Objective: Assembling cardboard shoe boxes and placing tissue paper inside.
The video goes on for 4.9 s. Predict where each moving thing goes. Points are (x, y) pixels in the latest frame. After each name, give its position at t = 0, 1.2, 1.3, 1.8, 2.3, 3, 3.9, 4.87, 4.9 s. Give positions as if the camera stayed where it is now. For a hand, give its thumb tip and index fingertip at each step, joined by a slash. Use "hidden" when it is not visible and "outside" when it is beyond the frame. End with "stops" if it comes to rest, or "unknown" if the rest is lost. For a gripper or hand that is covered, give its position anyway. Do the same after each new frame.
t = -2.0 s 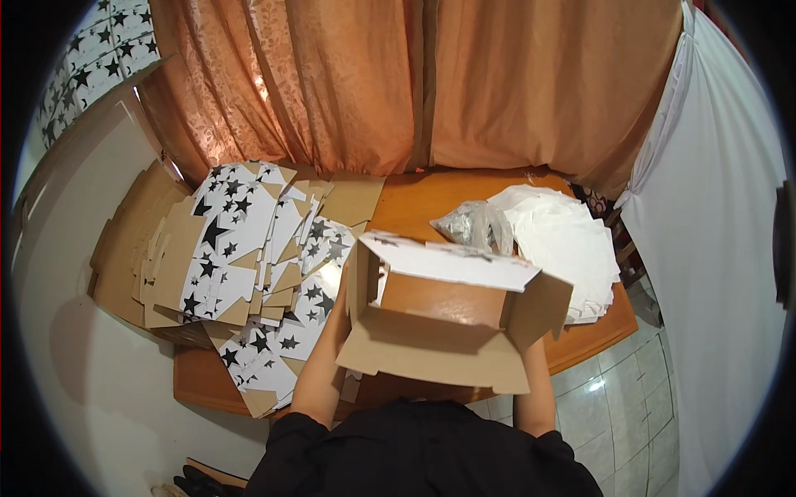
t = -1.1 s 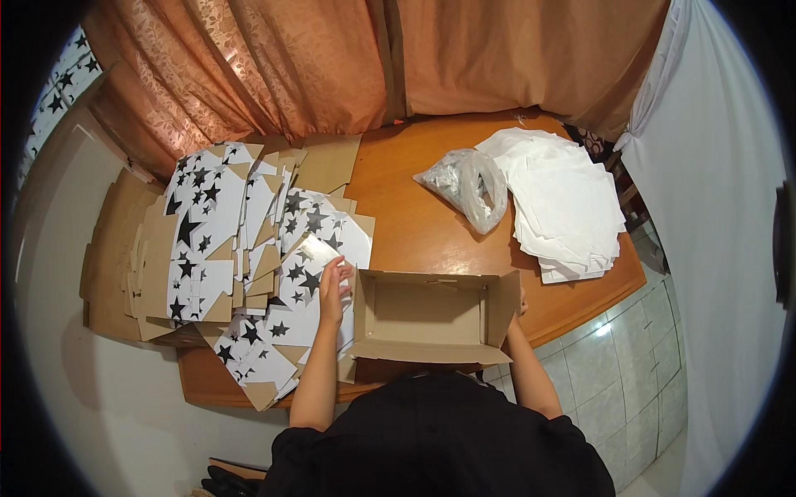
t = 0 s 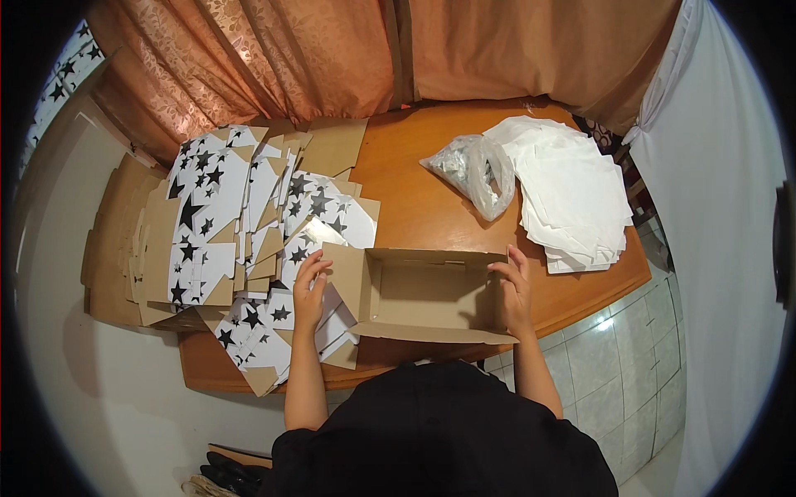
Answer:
star-patterned cardboard shoe box: (429, 296) (437, 296) (439, 295) (438, 287) (436, 287) (440, 283) (432, 285) (421, 261) (424, 258)
left hand: (324, 276)/(323, 255) (374, 297)/(366, 275) (377, 300)/(377, 282) (393, 301)/(391, 284) (399, 301)/(394, 282) (403, 277)/(392, 242) (397, 277)/(383, 250) (327, 266)/(341, 247) (338, 272)/(346, 253)
right hand: (504, 281)/(496, 263) (491, 274)/(509, 250) (496, 277)/(503, 260) (481, 276)/(485, 240) (481, 282)/(496, 247) (481, 278)/(505, 240) (472, 277)/(486, 250) (536, 254)/(523, 271) (525, 260)/(519, 274)

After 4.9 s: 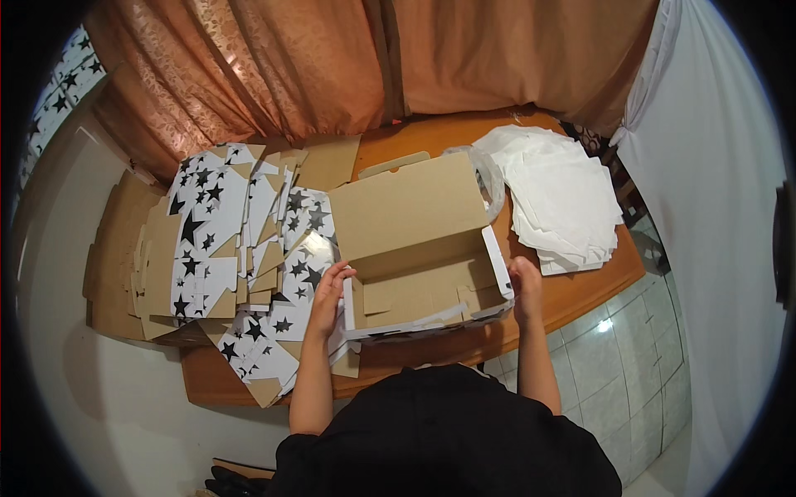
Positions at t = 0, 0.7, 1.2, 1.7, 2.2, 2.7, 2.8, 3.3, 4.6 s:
star-patterned cardboard shoe box: (420, 263) (423, 281) (423, 281) (429, 286) (433, 289) (432, 286) (432, 286) (432, 287) (438, 268)
left hand: (338, 280)/(345, 262) (366, 307)/(368, 284) (365, 302)/(354, 274) (377, 312)/(356, 279) (373, 327)/(371, 287) (431, 335)/(425, 295) (432, 336)/(422, 298) (430, 336)/(422, 302) (472, 254)/(472, 246)
right hand: (518, 261)/(513, 275) (494, 302)/(498, 273) (494, 296)/(497, 268) (500, 305)/(499, 274) (498, 313)/(497, 287) (446, 326)/(450, 294) (441, 333)/(450, 298) (435, 337)/(448, 299) (541, 236)/(540, 233)

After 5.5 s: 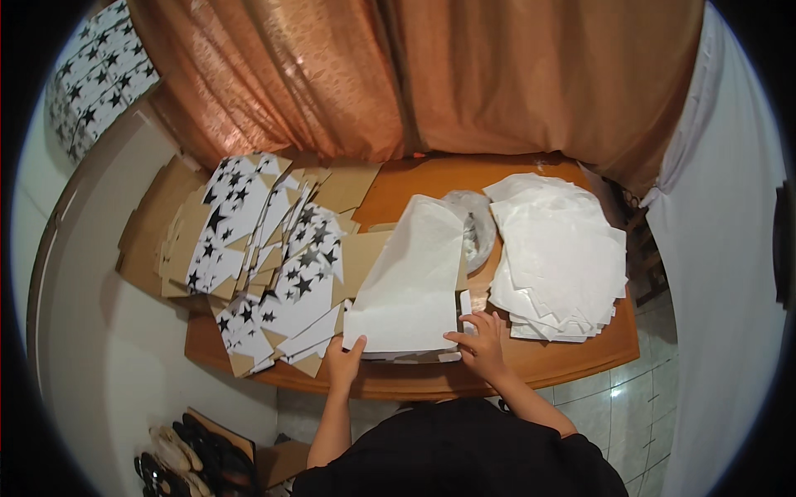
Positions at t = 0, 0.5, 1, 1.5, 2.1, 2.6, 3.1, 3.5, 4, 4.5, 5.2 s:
white tissue paper sheet: (408, 283) (399, 306) (411, 321) (412, 324) (414, 319) (414, 319) (411, 321) (418, 319) (411, 328) stops
small silica gel packet: hidden hidden hidden hidden hidden hidden (484, 277) hidden hidden hidden (412, 339)
left hand: (364, 338)/(358, 338) (400, 341)/(412, 323) (416, 347)/(436, 332) (420, 340)/(423, 338) (410, 348)/(413, 345) (410, 318)/(408, 302) (395, 359)/(391, 341) (410, 331)/(406, 328) (402, 327)/(405, 300) (390, 354)/(388, 353) (389, 359)/(401, 333)
right hand: (460, 344)/(449, 337) (462, 371)/(448, 366) (458, 373)/(453, 365) (456, 358)/(454, 350) (474, 255)/(474, 249) (479, 259)/(482, 256) (486, 276)/(492, 279) (447, 301)/(447, 298) (444, 317)/(439, 316) (444, 339)/(442, 341) (423, 339)/(417, 341)

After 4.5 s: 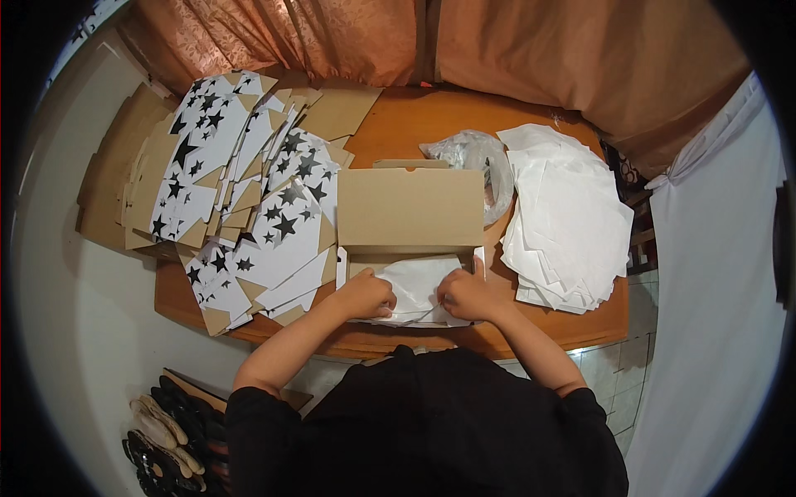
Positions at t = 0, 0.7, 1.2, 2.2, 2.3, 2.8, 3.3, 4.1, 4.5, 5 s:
white tissue paper sheet: (415, 288) (412, 286) (412, 287) (405, 290) (399, 288) (390, 275) (406, 276) (404, 283) (413, 266) (414, 273)
left hand: (386, 311)/(384, 309) (387, 318)/(403, 289) (379, 303)/(392, 283) (379, 285)/(389, 277) (379, 266)/(378, 259) (358, 248)/(348, 243) (396, 294)/(400, 270) (404, 299)/(401, 299) (405, 255)/(399, 254) (406, 271)/(409, 270)
right hand: (448, 298)/(445, 299) (424, 295)/(417, 297) (451, 307)/(447, 308) (449, 308)/(436, 264) (445, 310)/(439, 258) (431, 250)/(433, 248) (435, 245)/(435, 244) (439, 258)/(438, 257) (447, 242)/(448, 242) (445, 284)/(443, 284)

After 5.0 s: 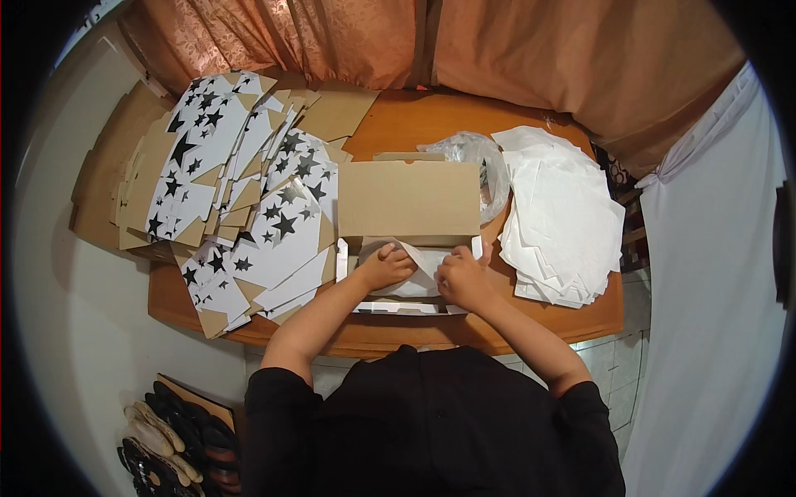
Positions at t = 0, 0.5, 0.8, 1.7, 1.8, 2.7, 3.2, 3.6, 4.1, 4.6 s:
star-patterned cardboard shoe box: (409, 241) (409, 241) (409, 241) (415, 248) (412, 248) (415, 277) (418, 278) (420, 277) (432, 272) (432, 272)
left hand: (406, 269)/(408, 269) (391, 288)/(406, 268) (381, 297)/(390, 291) (389, 316)/(389, 305) (393, 325)/(392, 314) (387, 331)/(399, 320) (374, 312)/(365, 292) (378, 311)/(376, 297) (392, 312)/(391, 299) (393, 311)/(391, 299)
right hand: (444, 281)/(443, 281) (449, 289)/(445, 284) (458, 291)/(449, 288) (475, 203)/(497, 186) (477, 194)/(495, 183) (450, 307)/(474, 279) (449, 312)/(460, 294) (457, 312)/(456, 301) (442, 319)/(443, 310) (439, 315)/(436, 310)

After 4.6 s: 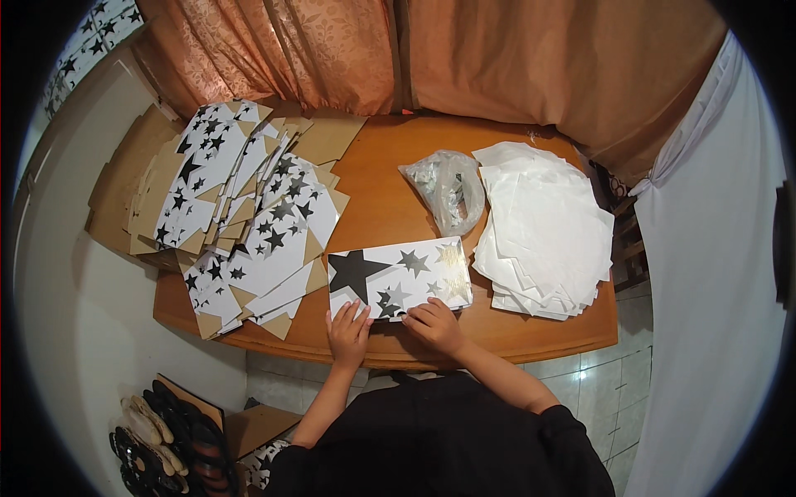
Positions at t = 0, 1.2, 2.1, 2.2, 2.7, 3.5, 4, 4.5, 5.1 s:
star-patterned cardboard shoe box: (399, 281) (399, 280) (385, 276) (375, 274) (257, 249) hidden hidden hidden hidden
left hand: (371, 321)/(368, 309) (392, 320)/(367, 304) (349, 311)/(311, 298) (331, 309)/(296, 298) (204, 312)/(171, 295) unknown
right hand: (412, 325)/(409, 320) (412, 316)/(411, 295) (438, 318)/(462, 273) (427, 320)/(456, 270) (326, 301)/(362, 251) unknown

